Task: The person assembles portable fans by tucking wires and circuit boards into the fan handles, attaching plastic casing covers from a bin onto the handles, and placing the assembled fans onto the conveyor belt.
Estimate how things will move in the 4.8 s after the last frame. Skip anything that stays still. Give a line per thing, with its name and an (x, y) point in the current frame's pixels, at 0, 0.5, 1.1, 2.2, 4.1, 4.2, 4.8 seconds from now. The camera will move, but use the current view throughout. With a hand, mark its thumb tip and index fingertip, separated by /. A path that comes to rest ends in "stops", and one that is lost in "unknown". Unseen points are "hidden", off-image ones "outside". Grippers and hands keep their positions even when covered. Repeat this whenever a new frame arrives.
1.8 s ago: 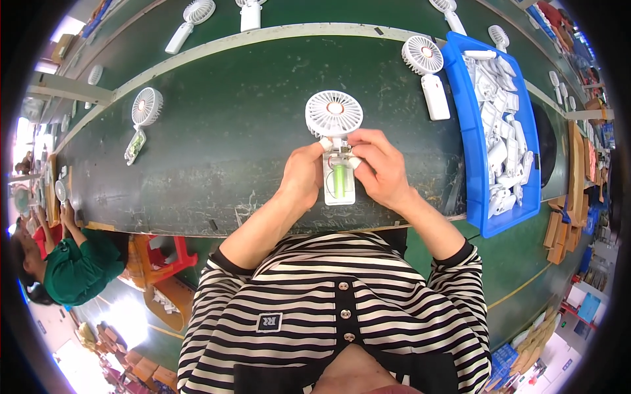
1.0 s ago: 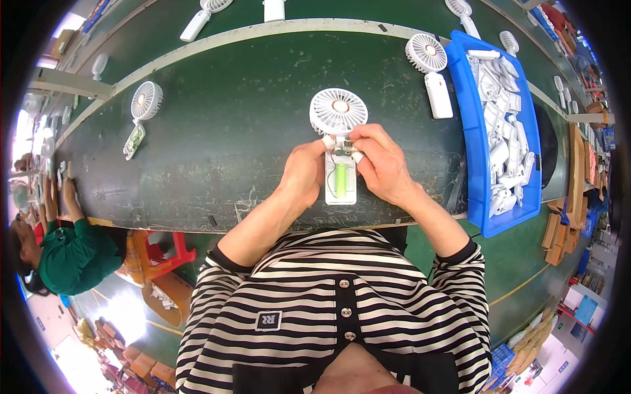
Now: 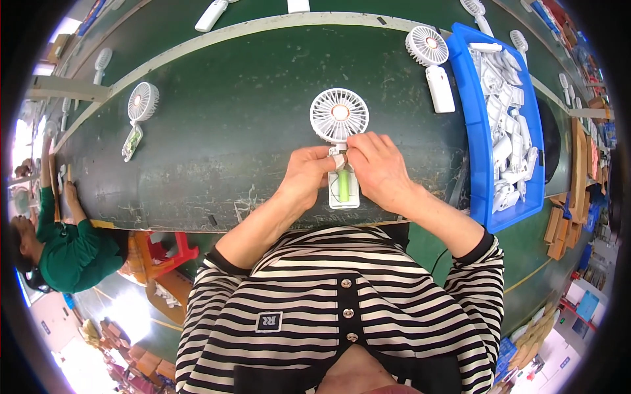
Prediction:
white plastic handle cover: hidden hidden hidden (525, 130) (350, 164) stops
left hand: (341, 156)/(346, 153) (340, 158)/(349, 152) (343, 151)/(349, 148) (340, 141)/(347, 143) (334, 126)/(351, 134) (335, 127)/(351, 134) (346, 135)/(356, 139)
right hand: (357, 168)/(353, 158) (361, 164)/(364, 157) (358, 166)/(360, 157) (521, 134)/(532, 118) (350, 191)/(364, 153) (348, 191)/(363, 156) (353, 188)/(364, 154)

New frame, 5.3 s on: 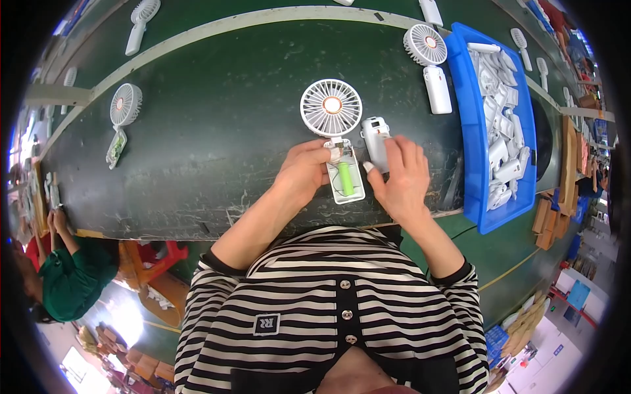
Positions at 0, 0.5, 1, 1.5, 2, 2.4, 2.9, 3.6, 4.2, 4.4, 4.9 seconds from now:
white plastic handle cover: (377, 142) (378, 125) (378, 125) (378, 125) (378, 125) (378, 125) (378, 143) (378, 141) (388, 141) (388, 141) (381, 140)
right hand: (376, 166)/(388, 141) (353, 154)/(351, 146) (351, 155)/(351, 150) (351, 156)/(350, 151) (352, 155)/(348, 149) (354, 156)/(350, 150) (379, 173)/(393, 151) (380, 168)/(393, 140) (347, 165)/(369, 122) (343, 157)/(369, 113) (378, 163)/(395, 136)

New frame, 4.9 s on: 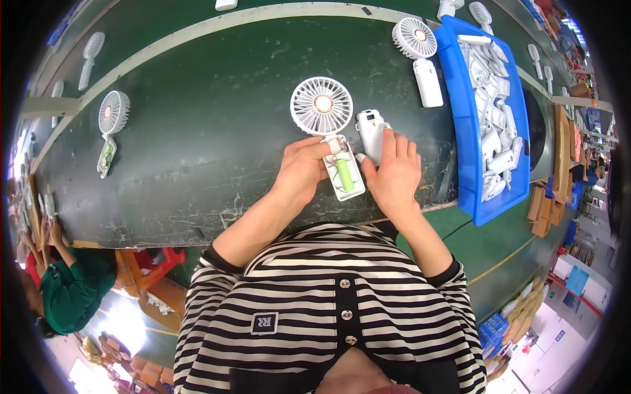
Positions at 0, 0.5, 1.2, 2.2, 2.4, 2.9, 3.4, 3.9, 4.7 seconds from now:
white handheld fan: (330, 136) (331, 136) (330, 133) (330, 135) (328, 132) (331, 130) (333, 131) (321, 101) outside
white plastic handle cover: (373, 136) (382, 146) (341, 163) (344, 166) (346, 164) (351, 164) (350, 165) (337, 137) outside
left hand: (334, 141)/(342, 140) (338, 137)/(344, 141) (321, 122)/(338, 130) (337, 133)/(343, 137) (336, 134)/(343, 135) (338, 137)/(347, 132) (350, 152)/(351, 132) (330, 114)/(335, 103) (189, 48)/(166, 38)
right hand: (370, 159)/(386, 132) (379, 167)/(398, 134) (348, 185)/(355, 151) (341, 191)/(357, 155) (346, 186)/(363, 160) (333, 170)/(334, 158) (338, 172)/(336, 158) (332, 148)/(326, 135) (345, 132)/(346, 119)

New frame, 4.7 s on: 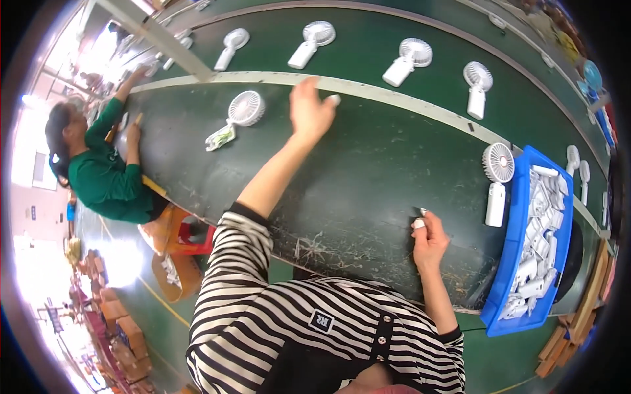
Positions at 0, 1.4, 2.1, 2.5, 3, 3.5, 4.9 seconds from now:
white handheld fan: (235, 120) (378, 193) (423, 213) (418, 233) (415, 225) (403, 216) (406, 215)
left hand: (327, 98)/(312, 79) (327, 210)/(324, 202) (376, 226)/(381, 215) (395, 224)/(398, 221) (407, 240)/(410, 234) (400, 214)/(402, 221) (398, 213)/(406, 217)
right hand: (418, 223)/(423, 213) (402, 172)/(431, 145) (463, 202)/(478, 180) (450, 223)/(462, 196) (434, 204)/(439, 185) (418, 238)/(423, 224) (406, 244)/(409, 242)

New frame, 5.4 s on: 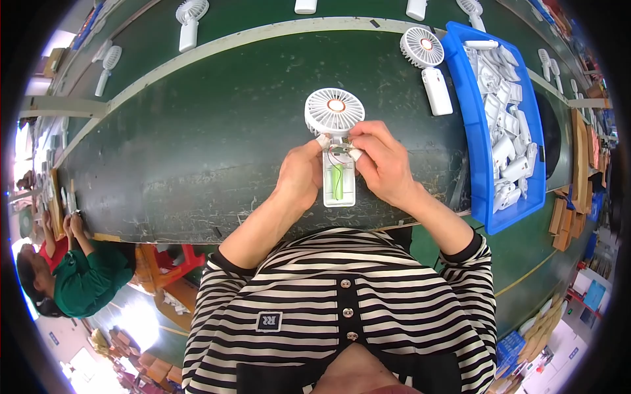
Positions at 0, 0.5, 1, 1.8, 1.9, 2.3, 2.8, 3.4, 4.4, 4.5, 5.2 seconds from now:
white handheld fan: (336, 143) (336, 144) (337, 145) (337, 150) (337, 150) (340, 144) (333, 147) (329, 142) (317, 136) (317, 137) (324, 137)
left hand: (323, 137)/(338, 135) (322, 136)/(339, 138) (324, 142)/(340, 144) (335, 163)/(342, 159) (334, 161)/(342, 158) (323, 151)/(340, 152) (329, 164)/(338, 157) (333, 152)/(339, 148) (320, 144)/(329, 142) (320, 144)/(328, 143) (327, 146)/(336, 145)
right hand: (360, 155)/(356, 146) (362, 155)/(356, 147) (361, 163)/(354, 152) (352, 174)/(347, 163) (354, 173)/(350, 164) (358, 162)/(356, 156) (351, 168)/(348, 159) (354, 163)/(348, 153) (509, 121)/(508, 115) (504, 117)/(505, 113) (501, 119)/(504, 101)

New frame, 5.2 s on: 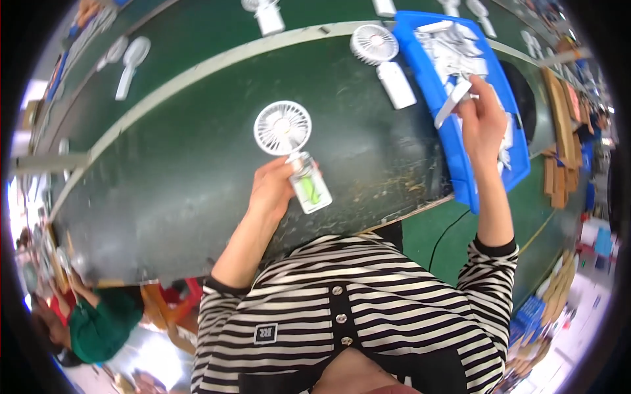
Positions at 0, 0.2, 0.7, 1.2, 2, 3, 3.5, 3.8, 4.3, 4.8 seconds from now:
white handheld fan: (294, 155) (299, 158) (298, 159) (298, 160) (296, 160) (297, 158) (296, 157) (298, 158) (301, 157) (287, 47)
white plastic handle cover: (453, 102) (340, 145) (312, 183) (331, 174) (310, 184) (317, 185) (318, 186) (322, 183) (322, 182) (303, 63)
left hand: (298, 163)/(307, 159) (302, 165)/(310, 160) (302, 170)/(309, 163) (302, 167)/(310, 162) (283, 156)/(305, 158) (302, 161)/(311, 160) (301, 163)/(312, 156) (311, 167)/(316, 155) (319, 169)/(319, 154) (294, 140)/(296, 130)
right hand: (464, 99)/(463, 81) (366, 134)/(356, 122) (334, 210)/(321, 174) (337, 193)/(340, 152) (316, 202)/(316, 161) (319, 204)/(331, 174) (312, 199)/(317, 190) (312, 195)/(314, 182) (316, 192)/(315, 178) (305, 78)/(311, 67)

